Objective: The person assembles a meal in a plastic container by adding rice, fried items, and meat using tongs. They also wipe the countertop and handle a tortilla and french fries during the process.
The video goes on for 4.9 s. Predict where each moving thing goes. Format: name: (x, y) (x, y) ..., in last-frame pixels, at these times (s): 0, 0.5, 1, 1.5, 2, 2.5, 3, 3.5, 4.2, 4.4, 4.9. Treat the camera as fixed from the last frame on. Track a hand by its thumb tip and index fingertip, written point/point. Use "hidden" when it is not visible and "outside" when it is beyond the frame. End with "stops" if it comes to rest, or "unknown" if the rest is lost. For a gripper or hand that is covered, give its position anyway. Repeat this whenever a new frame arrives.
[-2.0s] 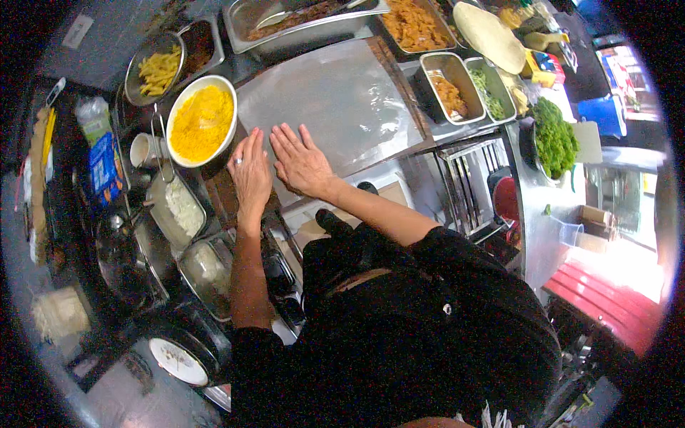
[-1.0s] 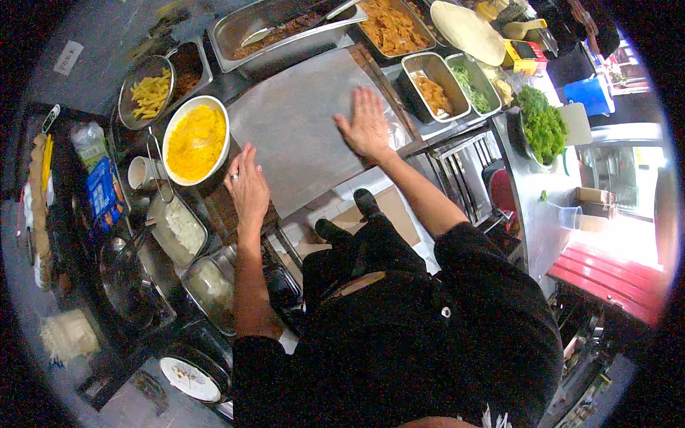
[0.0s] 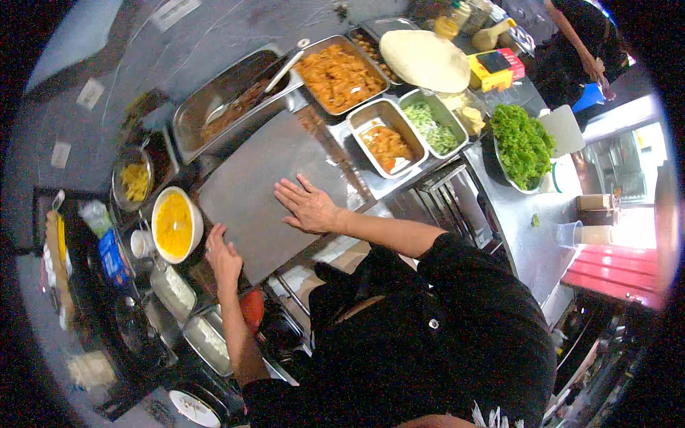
large round flour tortilla: (425, 60) (425, 60) (436, 59) (350, 47) (121, 378) (269, 251) (277, 202) (282, 204) (279, 198) stops
left hand: (229, 245)/(222, 229) (381, 60)/(371, 54) (416, 28)/(405, 23) outside (69, 320)/(63, 276) (213, 257)/(203, 231) (246, 232)/(236, 220) (248, 235)/(228, 228) (241, 228)/(229, 221) (244, 230)/(228, 225) (257, 229)/(239, 218)
right hand: (290, 214)/(278, 193) (446, 154)/(437, 137) (476, 173)/(471, 161) (340, 218)/(329, 197) (264, 250)/(257, 237) (316, 205)/(310, 190) (314, 166)/(310, 147) (321, 167)/(318, 150) (319, 160)/(315, 147) (321, 161)/(321, 147) (320, 158)/(317, 141)

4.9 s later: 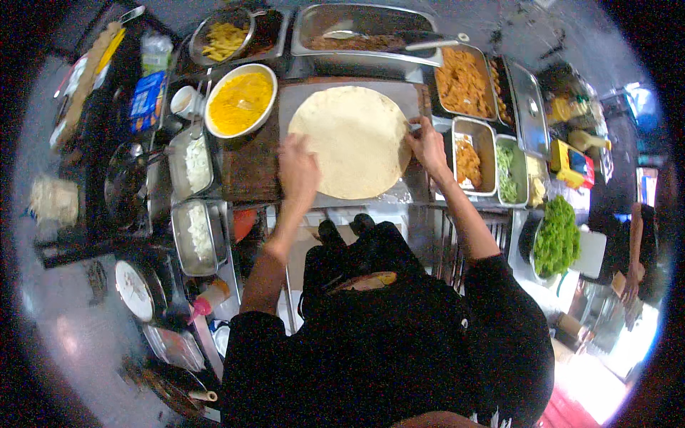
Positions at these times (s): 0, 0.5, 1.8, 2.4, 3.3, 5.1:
large round flour tortilla: (350, 142) (333, 181) hidden hidden hidden hidden
translucent wrapping sheet: (348, 142) (342, 174) hidden hidden hidden hidden
left hand: (313, 156)/(305, 136) (322, 250)/(314, 240) (422, 402)/(424, 398) outside outside outside
right hand: (407, 135)/(413, 120) (317, 155)/(297, 154) outside outside outside outside

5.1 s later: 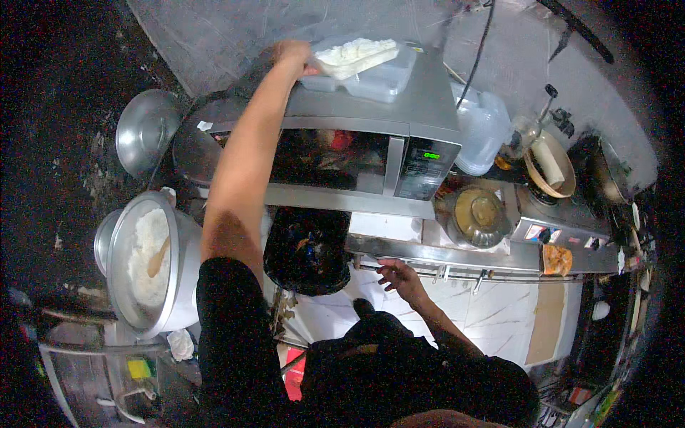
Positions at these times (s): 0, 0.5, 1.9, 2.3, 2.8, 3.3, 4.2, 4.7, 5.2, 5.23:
white gooseneck faucet: (128, 404) (128, 404) (135, 383) (124, 382) (122, 393) stops
green plastic soap cup: (144, 373) (144, 373) (144, 373) (144, 373) (144, 373) (144, 373) (142, 356) (146, 371) stops
left hand: (309, 43)/(308, 48) (309, 180)/(297, 161) (157, 378)/(161, 374) (151, 376)/(162, 373) (145, 361)/(140, 359) (139, 357)/(132, 353) (134, 366)/(124, 360) (136, 370)/(130, 367) (206, 359)/(205, 354) (207, 358)/(206, 353)
right hand: (385, 272)/(382, 263) (352, 259)/(347, 253) (199, 384)/(204, 384) (203, 380)/(206, 379) (200, 371)/(204, 371) (202, 364)/(206, 362) (136, 347)/(139, 352) (190, 372)/(194, 375) (210, 356)/(211, 360) (211, 355)/(212, 359)

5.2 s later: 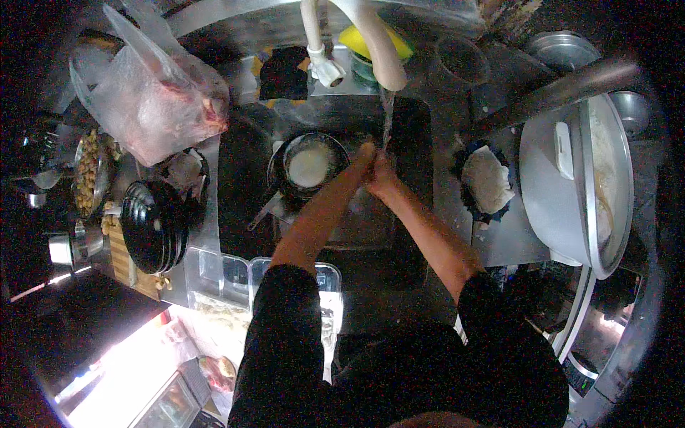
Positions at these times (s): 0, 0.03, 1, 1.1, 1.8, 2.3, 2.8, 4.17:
white gooseneck faucet: (364, 24) (364, 24) (364, 24) (364, 24) (364, 24) (348, 10) (293, 30) (293, 30)
left hand: (379, 151)/(384, 146) (382, 152)/(387, 147) (383, 149)/(380, 142) (388, 150)/(383, 142) (380, 153)/(388, 149) (378, 162)/(383, 157) (334, 169)/(328, 165) (485, 342)/(488, 341)
right hand: (376, 148)/(365, 149) (379, 150)/(368, 149) (370, 133)/(362, 131) (371, 132)/(363, 129) (348, 112)/(356, 105) (317, 69)/(311, 77) (412, 184)/(410, 178) (455, 305)/(463, 296)

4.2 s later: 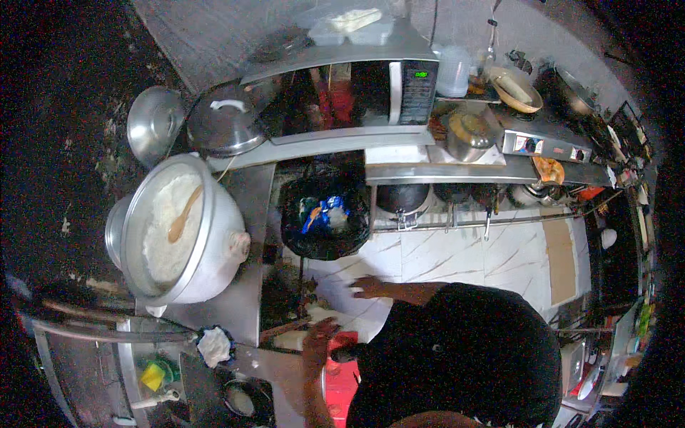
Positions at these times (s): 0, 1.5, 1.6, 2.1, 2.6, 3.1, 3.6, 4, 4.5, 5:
clear hinged plastic container of rice: (351, 21) (323, 5) (323, 1) (556, 114) (609, 206) (625, 229) (629, 218) (626, 208) (627, 212) (613, 211)
left hand: (313, 332)/(324, 318) (268, 18)/(266, 21) (272, 29)/(269, 34) (522, 65)/(512, 68) (606, 184)/(605, 187) (627, 209)/(623, 212) (626, 204)/(623, 212) (622, 196)/(620, 205) (624, 202)/(621, 207) (612, 209)/(608, 211)
right hand: (351, 299)/(346, 287) (437, 302)/(436, 307) (448, 300)/(447, 304) (539, 257)/(545, 249) (623, 235)/(615, 229) (634, 242)/(630, 241) (636, 232)/(632, 232) (627, 241)/(627, 242) (622, 243)/(620, 243) (615, 218)/(612, 215)

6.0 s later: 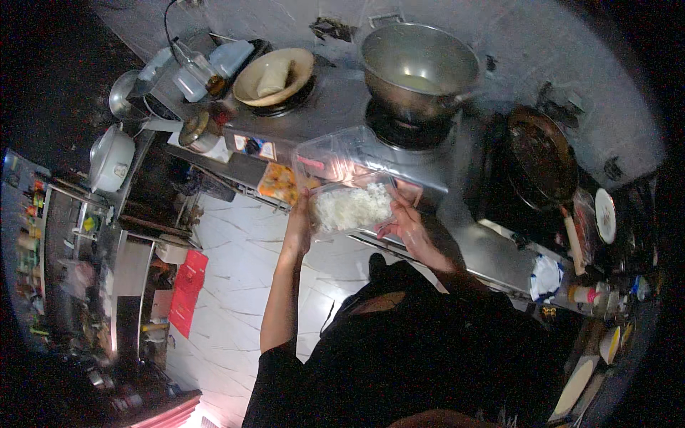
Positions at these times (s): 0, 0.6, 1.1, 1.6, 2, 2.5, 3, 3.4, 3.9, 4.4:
clear hinged plastic container of rice: (345, 185) (331, 140) (329, 138) (338, 142) (347, 144) (345, 186) (452, 342) (516, 377) (562, 377) (566, 376)
folded burrito: (274, 76) (281, 71) (278, 78) (288, 63) (281, 75) (281, 75) hidden hidden hidden hidden
left hand: (301, 187)/(314, 187) (294, 78)/(280, 78) (281, 81)/(280, 81) (282, 71)/(282, 59) (226, 83)/(223, 74) (289, 166)/(294, 183) (451, 298)/(454, 309) (532, 353)/(523, 358) (578, 356)/(568, 362) (580, 360)/(571, 365)
right hand: (395, 199)/(387, 187) (359, 165)/(367, 157) (355, 163)/(365, 157) (363, 168)/(369, 161) (372, 176)/(379, 167) (370, 229)/(378, 218) (432, 383)/(446, 371) (437, 392)/(454, 393) outside outside

